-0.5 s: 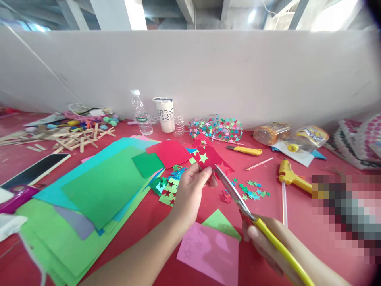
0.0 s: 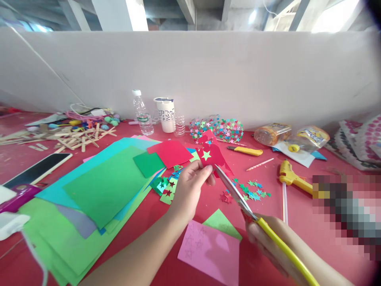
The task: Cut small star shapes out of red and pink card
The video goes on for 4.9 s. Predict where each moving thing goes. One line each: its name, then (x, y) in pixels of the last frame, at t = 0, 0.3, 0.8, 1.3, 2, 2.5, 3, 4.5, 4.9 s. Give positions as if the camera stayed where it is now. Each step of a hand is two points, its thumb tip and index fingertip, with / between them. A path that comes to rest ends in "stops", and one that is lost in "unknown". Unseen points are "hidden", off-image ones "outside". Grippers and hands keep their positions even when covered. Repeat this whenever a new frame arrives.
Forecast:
red card with star cutouts: (212, 153) (215, 153) (217, 155) (217, 156) (216, 155) (214, 159) (214, 159) (223, 156) (227, 161)
left hand: (211, 166)/(210, 175) (212, 166)/(209, 175) (214, 169)/(210, 179) (213, 170)/(209, 182) (211, 167)/(208, 173) (218, 171)/(214, 175) (218, 171)/(214, 173) (210, 166)/(208, 170) (211, 167)/(211, 174)
right hand: (250, 219)/(257, 244) (248, 219)/(259, 242) (251, 221)/(258, 242) (249, 219)/(260, 246) (251, 221)/(261, 242) (250, 227)/(250, 247) (251, 223)/(254, 248) (247, 221)/(260, 243) (248, 227)/(252, 249)

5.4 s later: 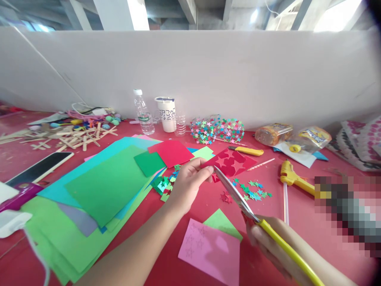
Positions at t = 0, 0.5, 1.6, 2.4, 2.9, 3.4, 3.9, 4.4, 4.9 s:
yellow-handled scissors: (260, 222) (259, 220) (258, 221) (260, 222) (259, 221) (260, 220) (259, 220) (260, 217) (254, 215)
red card with star cutouts: (229, 162) (229, 165) (228, 167) (230, 154) (228, 155) (227, 155) (227, 166) (219, 196) (219, 196)
left hand: (212, 167)/(212, 172) (213, 167)/(211, 175) (211, 168)/(209, 175) (217, 171)/(216, 178) (220, 172)/(219, 177) (220, 172)/(218, 176) (208, 165)/(206, 168) (212, 174)/(212, 174) (208, 186)/(212, 182)
right hand: (251, 222)/(259, 244) (252, 221)/(258, 244) (238, 222)/(260, 246) (250, 224)/(247, 239) (251, 224)/(249, 246) (250, 219)/(257, 246) (244, 221)/(257, 244) (248, 219)/(259, 240) (238, 217)/(254, 235)

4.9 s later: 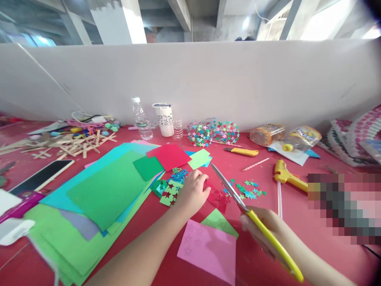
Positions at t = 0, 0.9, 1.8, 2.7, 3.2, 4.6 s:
red card with star cutouts: (217, 197) (211, 175) (213, 163) (215, 165) stops
left hand: (206, 187)/(209, 183) (207, 169)/(202, 172) (208, 169)/(206, 173) (213, 171)/(209, 179) (214, 172)/(211, 180) (209, 169)/(207, 173)
right hand: (233, 215)/(249, 232) (236, 215)/(254, 230) (240, 221)/(253, 233) (242, 226)/(249, 245) (235, 220)/(251, 240) (238, 217)/(254, 236)

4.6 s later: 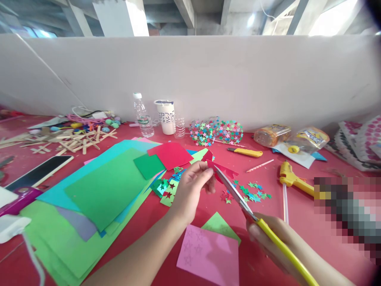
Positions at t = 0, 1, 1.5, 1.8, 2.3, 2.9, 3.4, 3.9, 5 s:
red card with star cutouts: (218, 168) (217, 169) (217, 169) (217, 170) (222, 170) (224, 172) (226, 173) (225, 173) (215, 168)
right hand: (243, 223)/(259, 242) (241, 223)/(264, 248) (237, 223)/(263, 248) (243, 222)/(263, 248) (249, 225)/(264, 251) (254, 230)/(261, 252) (248, 224)/(254, 254) (242, 225)/(258, 250) (245, 223)/(256, 247)

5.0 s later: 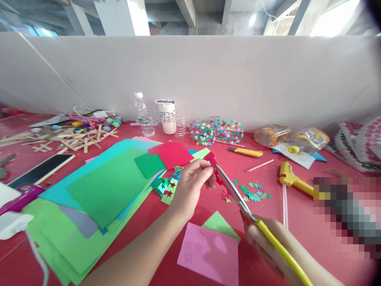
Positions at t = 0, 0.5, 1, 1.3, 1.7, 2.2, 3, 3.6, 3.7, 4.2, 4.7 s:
red card with star cutouts: (215, 168) (216, 170) (215, 169) (211, 164) (211, 164) (211, 165) (212, 165) (214, 174) (215, 174) (217, 177) (219, 185)
right hand: (244, 222)/(256, 245) (245, 223)/(256, 250) (241, 222)/(254, 244) (243, 224)/(260, 246) (244, 227)/(265, 252) (242, 223)/(263, 247) (239, 223)/(261, 247) (268, 238)/(270, 252) (284, 246)/(268, 256) (251, 228)/(263, 252) (244, 222)/(253, 250)

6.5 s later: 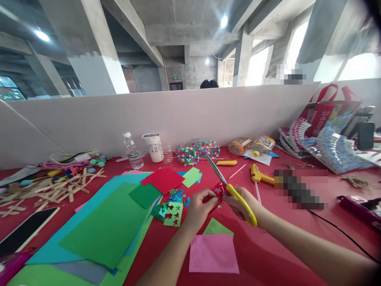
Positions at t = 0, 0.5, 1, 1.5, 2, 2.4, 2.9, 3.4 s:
yellow-handled scissors: (229, 188) (225, 189) (223, 190) (231, 187) (231, 186) (234, 187) (232, 203) (233, 210)
red card with star cutouts: (218, 191) (220, 195) (199, 175) (190, 190) (190, 194) stops
pink card with drawn stars: (213, 253) (213, 253) (213, 253) (213, 253) (215, 252) (212, 220) (186, 176) (188, 175)
left hand: (218, 198)/(217, 202) (220, 198)/(220, 203) (196, 186)/(197, 184) (181, 203)/(182, 202) (203, 259)/(201, 239) (201, 220)/(199, 213) (188, 184)/(180, 184) (186, 183)/(181, 185)
right hand: (217, 199)/(216, 195) (216, 198)/(215, 194) (222, 193)/(222, 190) (226, 194)/(226, 193) (226, 194)/(225, 192) (225, 193)/(227, 197) (226, 213)/(239, 213) (226, 219)/(241, 221)

